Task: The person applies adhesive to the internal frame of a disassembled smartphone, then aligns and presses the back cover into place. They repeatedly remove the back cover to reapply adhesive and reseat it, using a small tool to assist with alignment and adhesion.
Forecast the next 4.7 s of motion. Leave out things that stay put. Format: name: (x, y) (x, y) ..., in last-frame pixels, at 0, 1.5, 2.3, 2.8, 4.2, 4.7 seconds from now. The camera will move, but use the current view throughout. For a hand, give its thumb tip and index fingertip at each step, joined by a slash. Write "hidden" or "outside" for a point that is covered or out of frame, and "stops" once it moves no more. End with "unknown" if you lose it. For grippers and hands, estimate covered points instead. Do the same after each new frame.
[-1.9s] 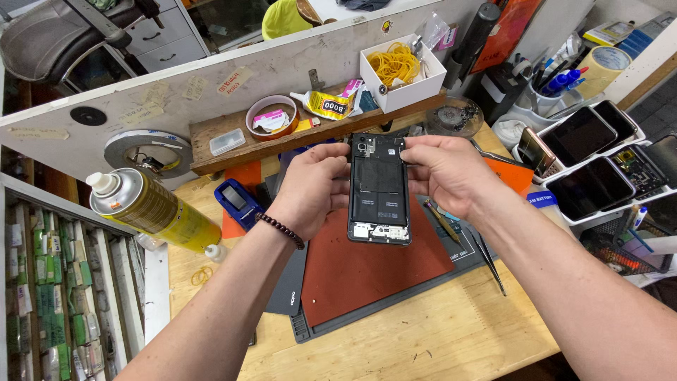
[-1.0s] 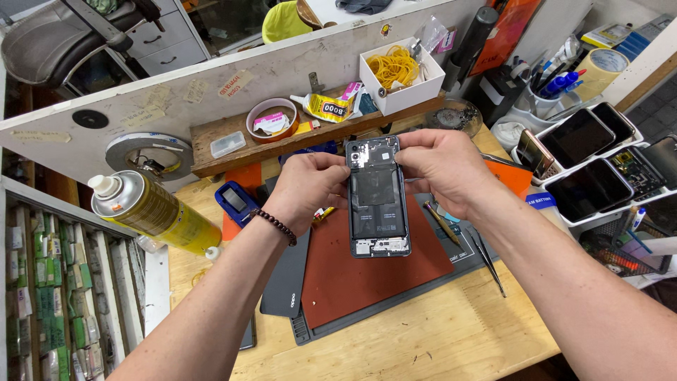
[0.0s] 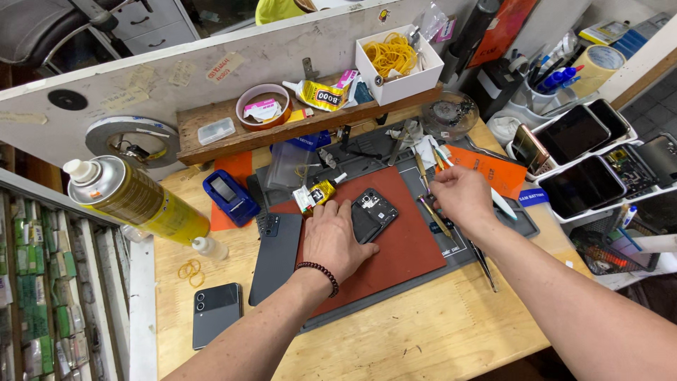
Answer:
opened smartphone body: (367, 217) (359, 233) (355, 238) (356, 238) stops
small brass screwdriver: (435, 216) (373, 180) (356, 188) (361, 184) (424, 182) (440, 170)
left hand: (375, 252)/(347, 205) (351, 202)/(350, 203) (355, 196)/(353, 204) (355, 196)/(353, 203) stops
right hand: (430, 184)/(432, 182) (370, 173)/(372, 167) (362, 190)/(356, 181) (368, 188)/(362, 178) (417, 196)/(416, 192) (428, 175)/(427, 172)

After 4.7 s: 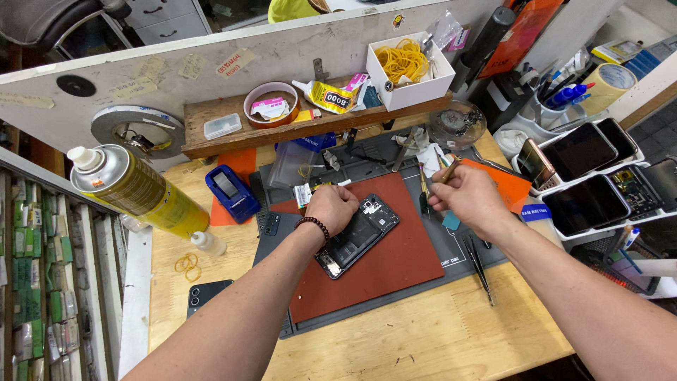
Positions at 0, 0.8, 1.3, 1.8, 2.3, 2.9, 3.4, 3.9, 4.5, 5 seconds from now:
opened smartphone body: (358, 236) (359, 237) (357, 236) (356, 237) (354, 239) (354, 240) (355, 241) (353, 242) (368, 224) (381, 217)
small brass screwdriver: (443, 178) (446, 177) (408, 175) (383, 182) (358, 188) hidden hidden hidden (428, 213) (422, 256)
left hand: (355, 204)/(356, 207) (356, 204)/(357, 207) (355, 203)/(356, 205) (356, 203)/(357, 205) (359, 200)/(353, 207) (361, 200)/(355, 206) (362, 200)/(356, 208) (360, 199)/(355, 210) (379, 256)/(344, 229) (390, 221)/(354, 213)
right hand: (431, 183)/(430, 179) (432, 178)/(446, 175) (404, 175)/(410, 152) (377, 186)/(379, 169) (359, 191)/(361, 185) (359, 195)/(370, 184) (360, 194)/(371, 184) (359, 192)/(365, 183) (429, 193)/(428, 170) (398, 201)/(403, 216)

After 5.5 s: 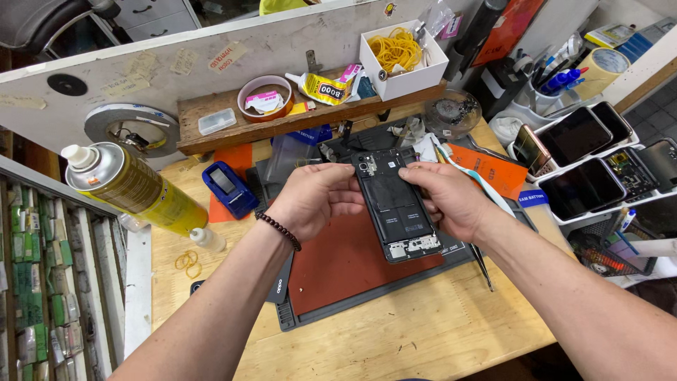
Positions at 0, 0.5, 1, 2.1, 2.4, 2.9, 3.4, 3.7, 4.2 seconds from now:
opened smartphone body: (397, 205) (396, 204) (401, 197) (401, 197) (398, 197) (387, 194) (377, 195) (367, 228) (369, 229)
dark blue OPPO back cover: (278, 284) (278, 284) (278, 284) (278, 284) (278, 284) (278, 284) (278, 284) (278, 284) (279, 241)
small brass screwdriver: hidden hidden hidden hidden hidden (418, 191) (421, 208) (419, 250) (402, 211)
left hand: (349, 168)/(355, 174) (353, 175)/(353, 177) (353, 171)/(362, 171) (355, 168)/(361, 167) (354, 165)/(361, 168) (353, 163)/(361, 157) (354, 169)/(363, 161) (342, 191)/(341, 193) (304, 245)/(258, 226)
right hand: (404, 171)/(402, 181) (398, 164)/(394, 175) (405, 158)/(398, 169) (404, 157)/(396, 169) (404, 157)/(396, 168) (404, 161)/(399, 169) (401, 169)/(400, 178) (387, 203)/(390, 214) (386, 213)/(397, 226)

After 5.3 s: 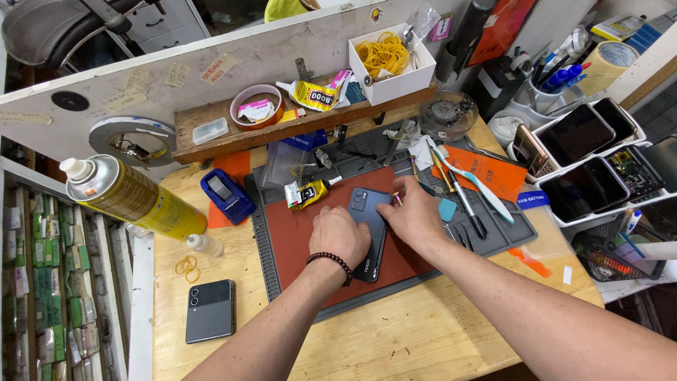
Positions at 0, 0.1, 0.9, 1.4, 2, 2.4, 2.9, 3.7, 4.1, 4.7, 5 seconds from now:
opened smartphone body: (367, 235) (368, 235) (374, 202) (372, 195) (374, 196) (383, 202) (395, 196) (401, 191) (402, 189) (389, 191) (392, 189)
dark blue OPPO back cover: (367, 234) (367, 234) (365, 204) (352, 203) (350, 204) (360, 210) (377, 201) (382, 195) (385, 193) (375, 193) (378, 191)
small brass screwdriver: (399, 199) (399, 199) (408, 185) (410, 167) (408, 159) (407, 157) (406, 147) (405, 148) (403, 149) (409, 161) (410, 160)
left hand: (363, 226)/(345, 224) (364, 228)/(346, 224) (362, 184)/(363, 184) (352, 163)/(358, 169) (353, 158)/(362, 160) (353, 145)/(359, 160) (348, 137)/(364, 153) (340, 144)/(365, 160) (342, 150)/(365, 162) (360, 176)/(364, 170) (339, 163)/(365, 171)
right hand: (378, 204)/(396, 183) (380, 207)/(395, 193) (387, 181)/(387, 178) (387, 162)/(388, 168) (381, 152)/(384, 162) (385, 153)/(387, 164) (382, 147)/(387, 159) (387, 153)/(380, 164) (386, 155)/(380, 168) (390, 168)/(387, 179) (394, 166)/(389, 178)

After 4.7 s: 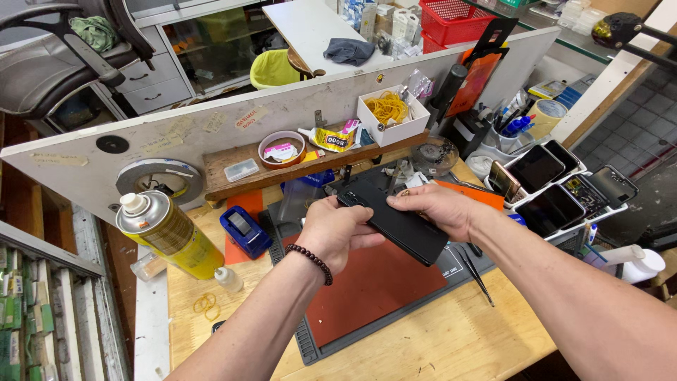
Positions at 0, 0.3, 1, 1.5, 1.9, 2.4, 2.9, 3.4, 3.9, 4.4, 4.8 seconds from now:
opened smartphone body: (394, 220) (396, 218) (388, 218) (383, 209) (380, 210) (383, 211) (382, 217) (377, 224) (373, 243) (368, 252) (366, 254)
dark blue OPPO back cover: (394, 218) (396, 216) (388, 216) (383, 207) (381, 209) (383, 210) (383, 216) (378, 222) (377, 235) (377, 244) (377, 244)
small brass screwdriver: (407, 194) (408, 193) (405, 192) (404, 191) (402, 196) (414, 220) (410, 242) (408, 238) (405, 251) stops
left hand: (369, 207)/(370, 203) (350, 197)/(371, 203) (376, 214)/(373, 211) (378, 209)/(379, 213) (379, 219)/(379, 221) (379, 218)/(383, 226) (367, 201)/(362, 216) (354, 180)/(356, 185) (397, 264)/(353, 225) (368, 280)/(350, 232) (373, 278)/(350, 248)
right hand: (392, 201)/(388, 211) (396, 199)/(390, 210) (390, 193)/(386, 210) (391, 192)/(386, 205) (387, 196)/(384, 208) (392, 200)/(389, 210) (392, 208)/(387, 219) (386, 213)/(383, 219) (382, 243)/(389, 253) (389, 246)/(397, 237) (390, 250)/(394, 240)

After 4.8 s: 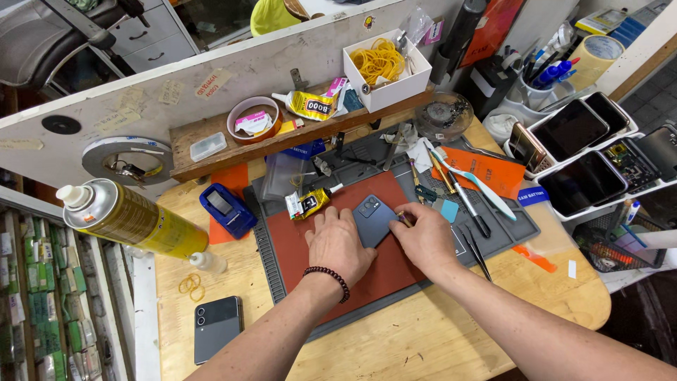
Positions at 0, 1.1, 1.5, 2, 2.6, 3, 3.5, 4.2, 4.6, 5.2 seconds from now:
opened smartphone body: (367, 226) (359, 235) (371, 223) (380, 198) (387, 188) (389, 189) (394, 188) (383, 196) stops
dark blue OPPO back cover: (368, 224) (286, 259) (272, 277) stops
small brass screwdriver: (406, 220) (422, 204) (420, 249) (409, 165) (409, 141) (409, 140) (414, 143) (403, 147) (404, 147) (405, 154)
left hand: (371, 255)/(347, 222) (310, 265)/(277, 232) (365, 257)/(345, 209) (333, 161)/(343, 160) (339, 157)/(341, 150) (342, 158)/(344, 153) (342, 158)/(345, 153) (342, 164)/(340, 162) (343, 163)/(342, 161) (346, 165)/(346, 162)
right hand: (392, 223)/(398, 212) (408, 203)/(408, 220) (396, 219)/(394, 238) (394, 169)/(392, 180) (389, 149)/(382, 159) (391, 149)/(383, 159) (397, 151)/(388, 160) (383, 157)/(378, 167) (386, 156)/(381, 167) (389, 161)/(386, 175)

